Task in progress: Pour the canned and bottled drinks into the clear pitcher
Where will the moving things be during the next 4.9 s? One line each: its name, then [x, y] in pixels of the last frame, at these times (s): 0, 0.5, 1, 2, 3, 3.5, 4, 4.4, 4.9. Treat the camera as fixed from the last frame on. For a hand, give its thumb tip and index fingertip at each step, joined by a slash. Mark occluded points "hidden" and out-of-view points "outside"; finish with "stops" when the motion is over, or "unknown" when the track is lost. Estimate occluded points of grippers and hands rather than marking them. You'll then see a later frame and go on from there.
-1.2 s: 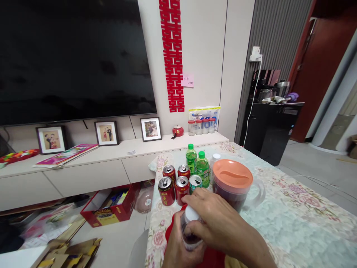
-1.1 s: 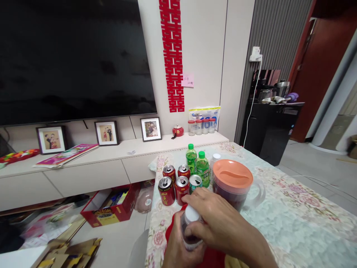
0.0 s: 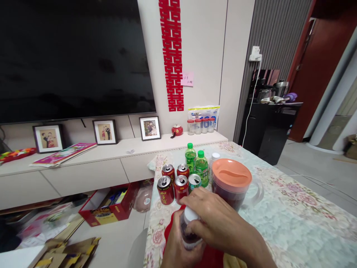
yellow cloth: [233, 261] [233, 261] [233, 261] [233, 261] [233, 261] [233, 261] [233, 261] outside [233, 262]
right hand: [198, 226]/[181, 212] [195, 224]/[186, 217] [193, 227]/[191, 221] [194, 231]/[193, 223] [202, 229]/[192, 228] [196, 229]/[197, 224] [216, 222]/[208, 215] outside [241, 239]/[233, 208]

